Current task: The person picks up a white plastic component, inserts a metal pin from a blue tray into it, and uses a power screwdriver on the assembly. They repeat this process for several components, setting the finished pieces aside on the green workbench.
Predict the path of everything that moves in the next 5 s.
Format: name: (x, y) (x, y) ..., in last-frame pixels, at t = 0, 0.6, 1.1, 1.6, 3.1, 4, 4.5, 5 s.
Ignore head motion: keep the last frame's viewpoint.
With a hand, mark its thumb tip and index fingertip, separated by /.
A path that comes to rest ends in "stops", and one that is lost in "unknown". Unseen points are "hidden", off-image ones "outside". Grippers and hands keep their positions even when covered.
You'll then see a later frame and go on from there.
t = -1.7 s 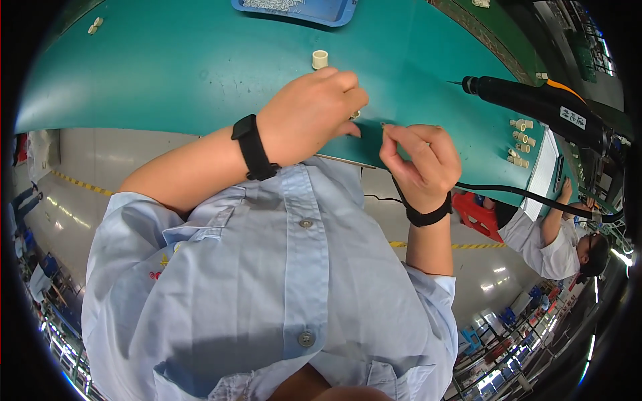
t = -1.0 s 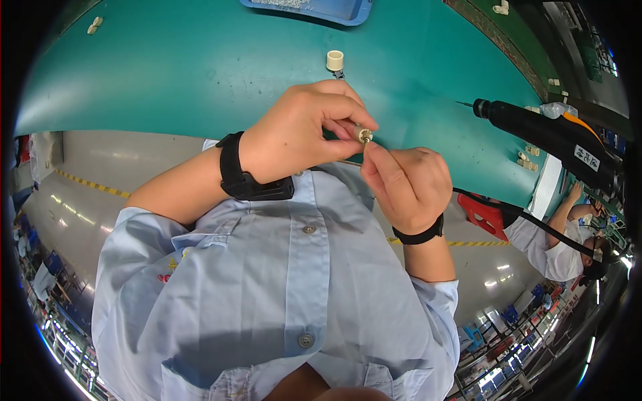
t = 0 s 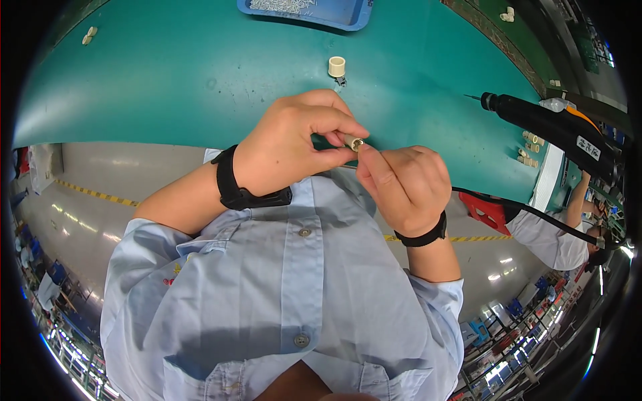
white plastic socket body: (353, 142) (353, 142) (353, 144) (347, 136) (314, 81) (342, 116) (347, 116) (350, 121)
small metal bracket: (340, 80) (340, 80) (340, 80) (340, 80) (369, 98) (359, 114) (364, 121) (364, 123)
left hand: (344, 152)/(364, 136) (343, 151)/(363, 133) (343, 153)/(364, 136) (341, 145)/(358, 125) (314, 92)/(324, 70) (342, 132)/(353, 105) (341, 129)/(357, 102) (345, 134)/(361, 107)
right hand: (373, 154)/(368, 150) (371, 153)/(369, 151) (371, 157)/(367, 152) (366, 158)/(364, 148) (387, 102)/(380, 89) (369, 124)/(368, 106) (376, 129)/(377, 114) (370, 133)/(374, 118)

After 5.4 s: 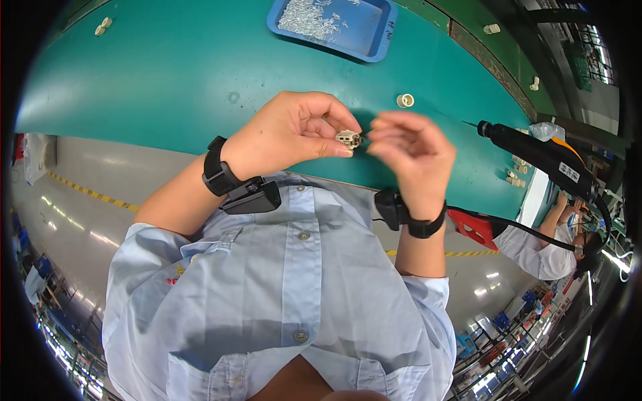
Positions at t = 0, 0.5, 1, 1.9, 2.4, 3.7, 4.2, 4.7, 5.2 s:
white plastic socket body: (347, 138) (344, 117) (347, 118) (344, 121) (343, 124) (271, 42) (265, 39) (246, 39) (266, 42)
white plastic socket cap: (405, 100) (398, 112) (382, 122) (369, 123) (361, 128) (271, 37) (266, 35) (238, 35) (265, 38)
small metal bracket: (357, 140) (353, 114) (357, 116) (349, 123) hidden hidden hidden hidden hidden
left hand: (344, 150)/(355, 129) (344, 128)/(347, 106) (344, 133)/(353, 103) (334, 134)/(353, 109) (330, 139)/(345, 114) (260, 50)/(270, 25) (258, 50)/(270, 25) (239, 58)/(245, 14) (416, 167)/(436, 161)
right hand: (378, 136)/(385, 120) (398, 118)/(394, 94) (394, 119)/(385, 103) (364, 138)/(375, 110) (352, 143)/(366, 114) (264, 49)/(274, 34) (267, 48)/(270, 32) (345, 161)/(364, 154) (504, 180)/(515, 184)

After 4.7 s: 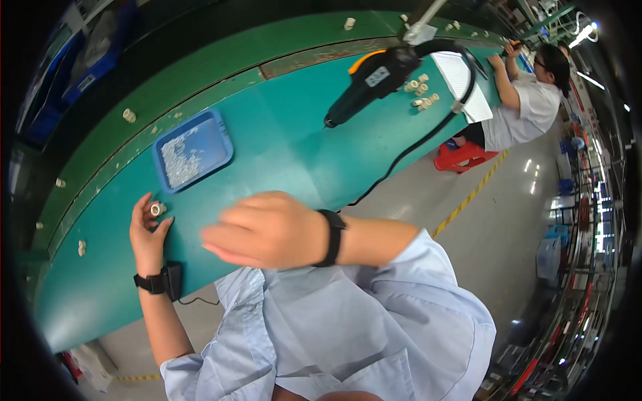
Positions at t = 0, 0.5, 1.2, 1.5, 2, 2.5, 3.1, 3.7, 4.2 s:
white plastic lamp socket: hidden (422, 105) (416, 109) (404, 114) (401, 116) (363, 135) (282, 187) (148, 212) (156, 204)
white plastic lamp socket: hidden (414, 103) (414, 103) (414, 103) (417, 102) (411, 109) (422, 115) (240, 180) (152, 197)
left hand: (167, 223)/(148, 194) (303, 199)/(309, 181) (407, 117)/(404, 101) (409, 123)/(405, 111) (403, 125)/(399, 116) (367, 145)/(362, 136) (291, 198)/(284, 187) (157, 214)/(150, 210) (167, 206)/(159, 199)
right hand: (221, 246)/(221, 235) (422, 116)/(435, 107) (411, 114)/(416, 110) (402, 127)/(403, 117) (410, 104)/(423, 101) (404, 112)/(414, 104) (415, 119)/(419, 106) (258, 195)/(245, 151) (167, 196)/(153, 189)

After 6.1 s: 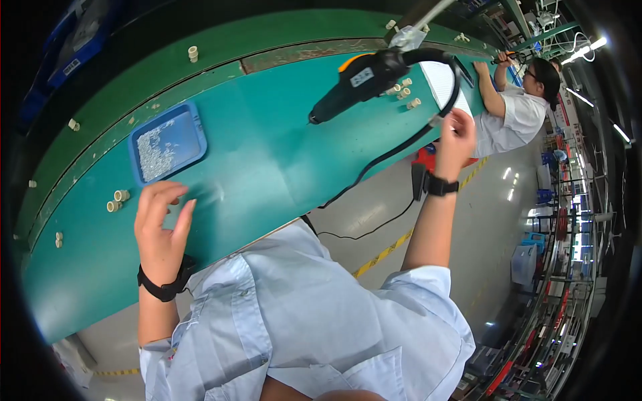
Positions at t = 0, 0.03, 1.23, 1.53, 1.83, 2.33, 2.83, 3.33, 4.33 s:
white plastic socket body: hidden hidden hidden (146, 224) (146, 213) (158, 213) (171, 212) (185, 212) (179, 219)
white plastic socket cap: hidden hidden hidden (151, 230) (154, 222) (199, 225) (195, 210) (196, 207) (193, 217)
white plastic lamp socket: (413, 103) (413, 103) (232, 192) (182, 193) (176, 194) (160, 204) stops
black and orange power screwdriver: (359, 83) (359, 83) (359, 83) (359, 83) (359, 83) (359, 83) (347, 85) (262, 107) (193, 107)
left hand: (186, 205)/(179, 193) (196, 202)/(189, 188) (161, 234)/(145, 215) (158, 236)/(150, 211) (157, 226)/(155, 213) (206, 232)/(204, 219) (200, 214)/(202, 203) (204, 217)/(198, 199) (196, 228)/(186, 207)
right hand: (444, 115)/(454, 110) (435, 114)/(446, 107) (249, 193)/(235, 188) (201, 190)/(194, 182) (201, 189)/(190, 179) (310, 185)/(300, 176) (353, 78)/(355, 33) (258, 94)/(262, 51) (195, 78)/(176, 63)

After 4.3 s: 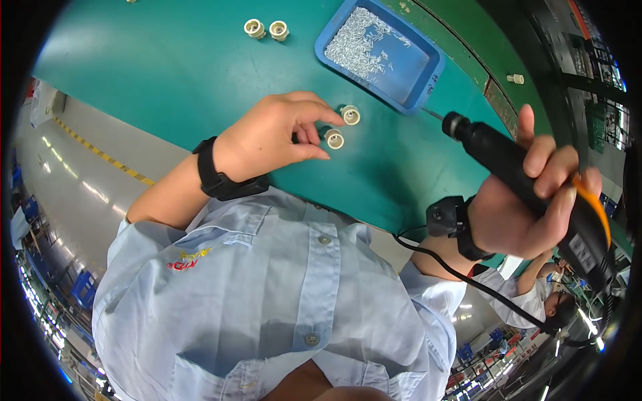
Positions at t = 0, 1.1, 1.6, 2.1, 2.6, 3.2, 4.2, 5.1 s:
white plastic socket body: (329, 135) (334, 146) (334, 146) (334, 146) (338, 139) (341, 132) (349, 140) hidden
white plastic socket cap: (335, 140) (329, 151) (329, 151) (329, 151) (329, 151) (349, 133) (357, 144) hidden
black and orange power screwdriver: (537, 185) (541, 117) (568, 179) (531, 272) (467, 303) (383, 322) (423, 213) (522, 289)
left hand: (324, 152)/(340, 125) (382, 61)/(385, 50) (402, 93)/(405, 82) (390, 136)/(388, 121) (380, 151)/(380, 136) (346, 146)/(351, 128) (351, 153)/(359, 136) (385, 142)/(414, 124)
right hand: (567, 199)/(582, 176) (541, 80)/(532, 65) (584, 163)/(575, 125) (584, 291)/(596, 253) (566, 313)/(583, 277) (535, 266)/(533, 202) (479, 201)/(466, 152) (578, 286)/(586, 241)

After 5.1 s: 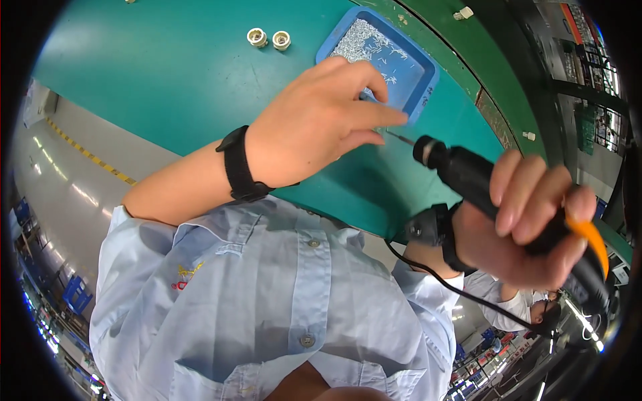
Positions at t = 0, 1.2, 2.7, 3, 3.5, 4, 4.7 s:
white plastic lamp socket: (339, 117) (339, 117) (339, 117) (339, 117) (339, 117) (339, 117) (359, 117)
black and orange power screwdriver: (522, 213) (473, 192) (524, 102) (515, 90) (530, 195) (522, 171) (495, 142)
left hand: (371, 137)/(399, 117) (335, 155)/(345, 136) (335, 165)/(339, 133) (354, 127)/(346, 104) (375, 125)/(376, 118) (351, 123)/(376, 110) (350, 126)/(368, 112)
right hand: (579, 254)/(579, 202) (522, 227)/(504, 165) (544, 84)/(527, 62) (526, 66)/(509, 49) (585, 252)/(587, 191) (565, 187)/(552, 134) (512, 114)/(485, 78)

